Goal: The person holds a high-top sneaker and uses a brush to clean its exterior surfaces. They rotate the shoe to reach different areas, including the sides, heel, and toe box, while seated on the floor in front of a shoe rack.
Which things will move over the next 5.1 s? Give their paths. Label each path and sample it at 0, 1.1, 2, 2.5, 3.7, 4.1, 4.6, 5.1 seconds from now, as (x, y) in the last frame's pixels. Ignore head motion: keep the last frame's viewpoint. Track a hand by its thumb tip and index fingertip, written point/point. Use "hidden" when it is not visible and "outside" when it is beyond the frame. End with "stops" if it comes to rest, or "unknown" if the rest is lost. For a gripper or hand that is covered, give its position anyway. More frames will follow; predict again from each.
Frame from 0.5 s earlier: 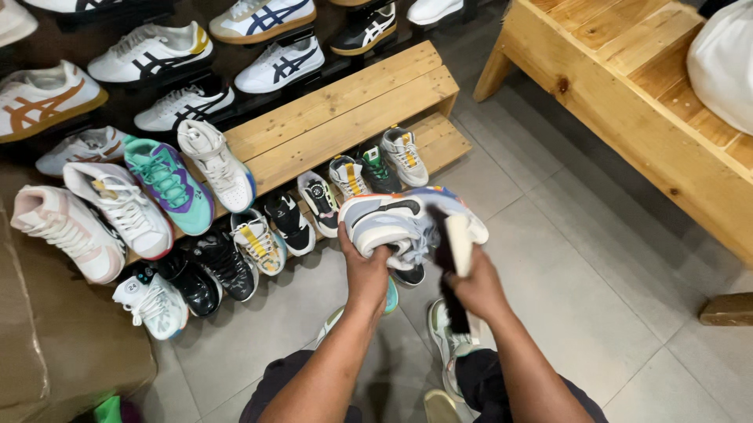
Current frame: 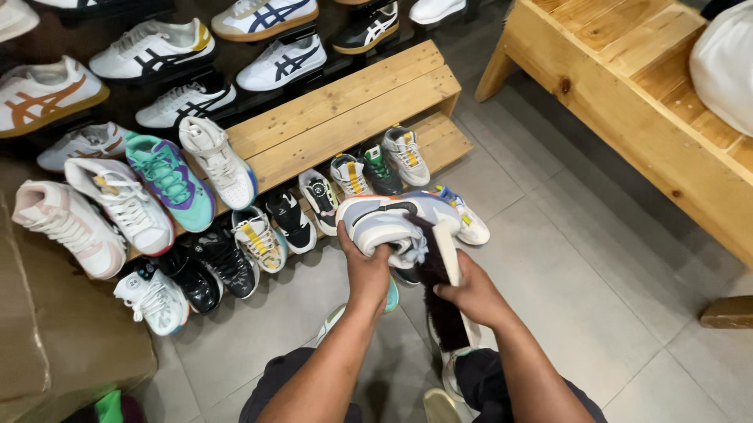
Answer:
grey-blue and white Nike sneaker: (397, 224) (394, 224) (396, 224) (396, 224) (413, 224) (407, 222) stops
cream-handled brush with dark bristles: (445, 282) (452, 271) (446, 282) (447, 271) (460, 254) (479, 246) (458, 259) (441, 279)
right hand: (434, 294)/(438, 261) (442, 286)/(453, 259) (435, 295)/(438, 264) (439, 285)/(443, 255) (452, 271)/(468, 247) (468, 264)/(487, 244) (451, 281)/(467, 253) (434, 294)/(439, 257)

